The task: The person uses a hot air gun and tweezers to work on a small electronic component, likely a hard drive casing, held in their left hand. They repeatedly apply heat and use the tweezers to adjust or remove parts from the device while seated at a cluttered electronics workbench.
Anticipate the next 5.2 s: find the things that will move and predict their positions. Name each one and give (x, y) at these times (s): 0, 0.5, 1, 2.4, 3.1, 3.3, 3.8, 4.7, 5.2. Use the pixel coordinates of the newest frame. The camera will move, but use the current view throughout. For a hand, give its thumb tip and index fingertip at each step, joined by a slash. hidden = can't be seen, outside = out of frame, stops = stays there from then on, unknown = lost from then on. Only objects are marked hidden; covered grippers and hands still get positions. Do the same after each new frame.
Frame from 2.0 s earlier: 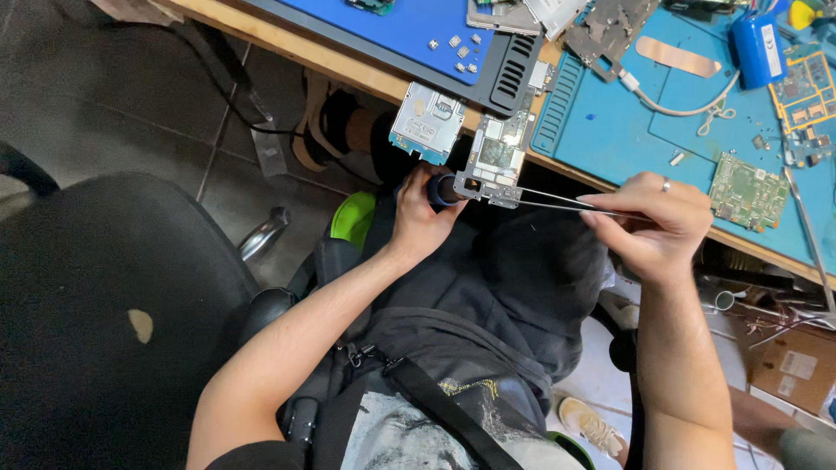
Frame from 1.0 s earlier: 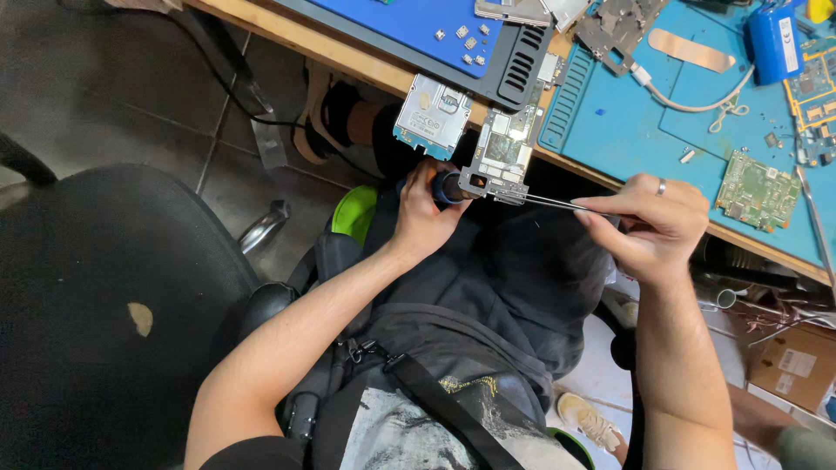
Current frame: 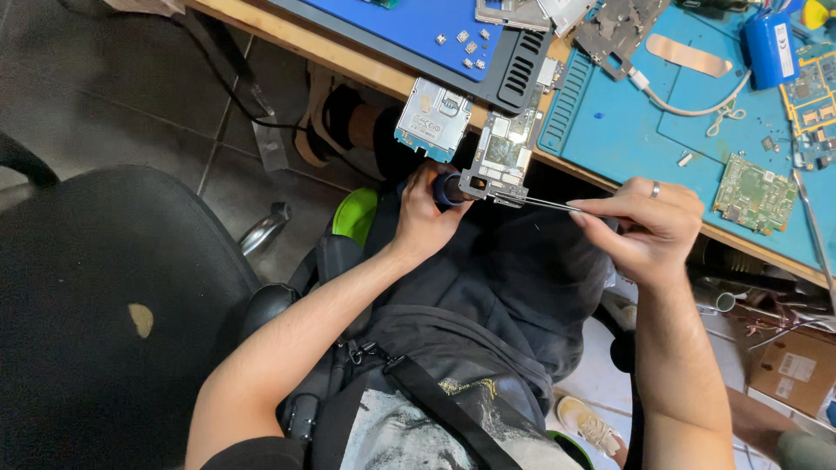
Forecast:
metal tweezers: (562, 206) (560, 206) (561, 206) (574, 204) (575, 84) (573, 76) (569, 74) (601, 111) (581, 209)
right hand: (574, 208)/(580, 206) (574, 207)/(581, 205) (575, 208)/(580, 204) (583, 204)/(590, 199) (586, 87)/(591, 91) (585, 77)/(592, 80) (581, 75)/(585, 78) (618, 123)/(628, 120) (588, 212)/(593, 204)

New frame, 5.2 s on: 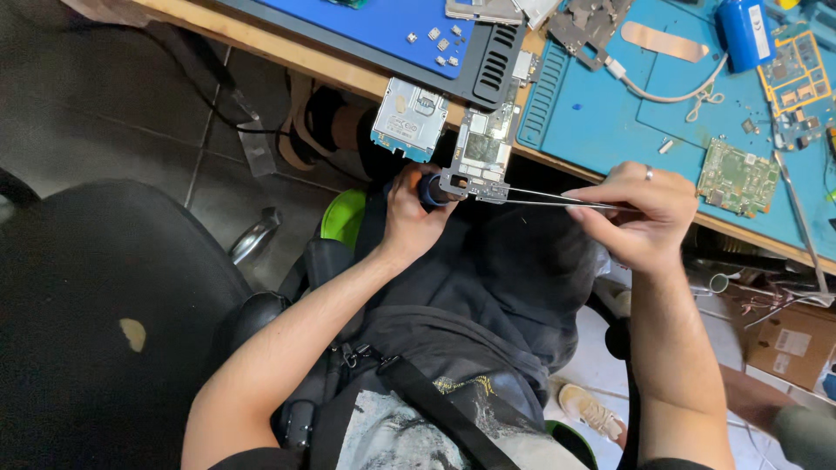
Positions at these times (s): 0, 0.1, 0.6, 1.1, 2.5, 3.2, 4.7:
metal tweezers: (564, 201) (563, 201) (548, 199) (547, 199) (548, 76) (546, 77) (572, 193)
left hand: (456, 195)/(437, 174) (455, 194)/(435, 173) (455, 198)/(436, 175) (457, 197)/(438, 175) (457, 192)/(437, 173) (458, 193)/(439, 174) (440, 193)/(419, 172)
right hand: (571, 204)/(576, 195) (570, 203)/(575, 196) (565, 200)/(571, 196) (563, 200)/(570, 196) (565, 79)/(569, 78) (557, 76)/(562, 77) (594, 199)/(591, 221)

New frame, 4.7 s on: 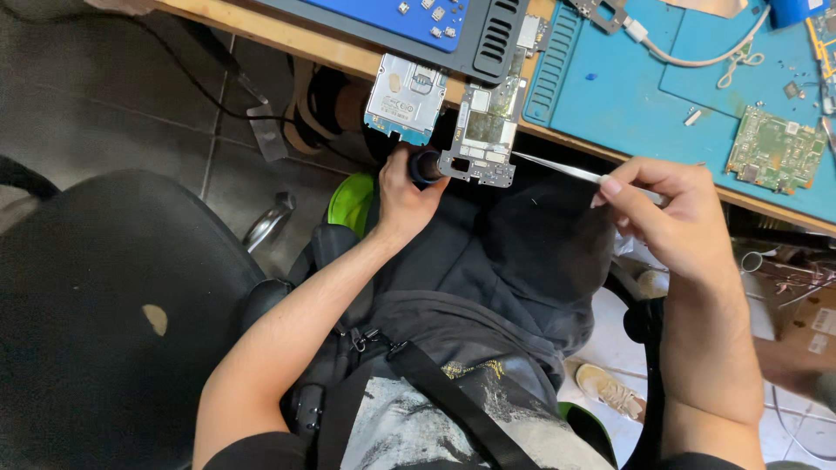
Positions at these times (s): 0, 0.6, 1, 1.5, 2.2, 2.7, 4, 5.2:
hot air gun with blue collar: (426, 166) (419, 158) stops
metal tweezers: (581, 174) (592, 175) (562, 173) (529, 156) (527, 158) (528, 163) (539, 182) (516, 205)
long phone circuit board with silver shields: (489, 117) (489, 117) (489, 117) (493, 115) (495, 112) (495, 114) (499, 134) (488, 168)
left hand: (445, 176)/(423, 155) (432, 165)/(418, 150) stops
right hand: (605, 180)/(602, 204) (622, 181)/(613, 208) (592, 181)/(580, 204) (550, 164)/(539, 185) (547, 166)/(543, 190) (548, 175)/(550, 199) (560, 192)/(559, 221) (540, 212)/(532, 236)

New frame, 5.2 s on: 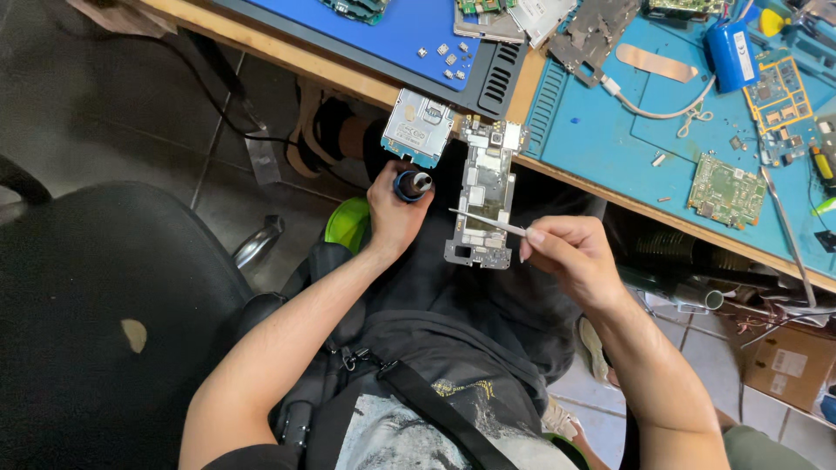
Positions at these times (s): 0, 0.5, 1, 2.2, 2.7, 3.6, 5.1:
metal tweezers: (509, 228) (528, 231) (540, 40) outside (620, 77) outside outside
long phone circuit board with silver shields: (486, 193) (506, 195) outside outside outside stops
long dark phone circuit board: (594, 34) (594, 34) (594, 34) (594, 34) (594, 34) (577, 27) (728, 58)
right hand: (531, 235)/(523, 257) (554, 241)/(545, 265) (567, 52)/(555, 84) outside (644, 121)/(604, 121) outside (805, 54)/(690, 20)

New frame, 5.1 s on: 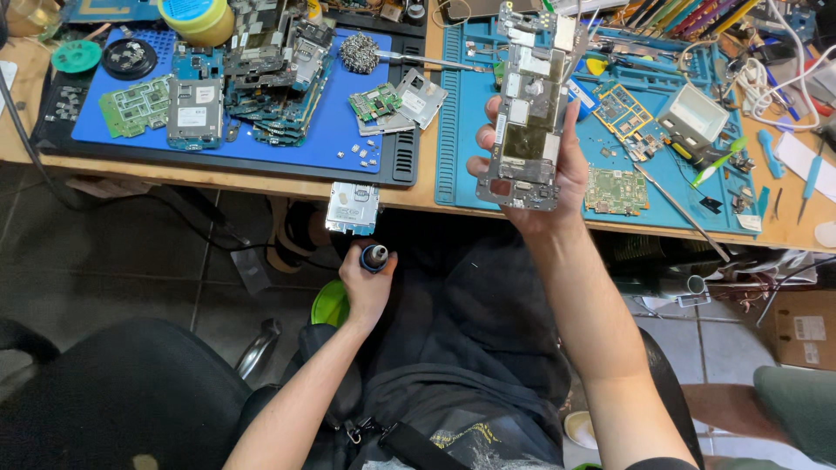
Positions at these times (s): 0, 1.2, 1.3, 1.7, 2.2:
metal tweezers: (583, 52) (494, 230) (495, 228) (481, 216) (491, 216)
long dark phone circuit board: (529, 115) (454, 264) (456, 259) (443, 241) (440, 239)
right hand: (575, 100)/(501, 97) (478, 259)/(451, 258) (476, 249)/(451, 249) (461, 227)/(433, 237) (462, 238)/(453, 247)

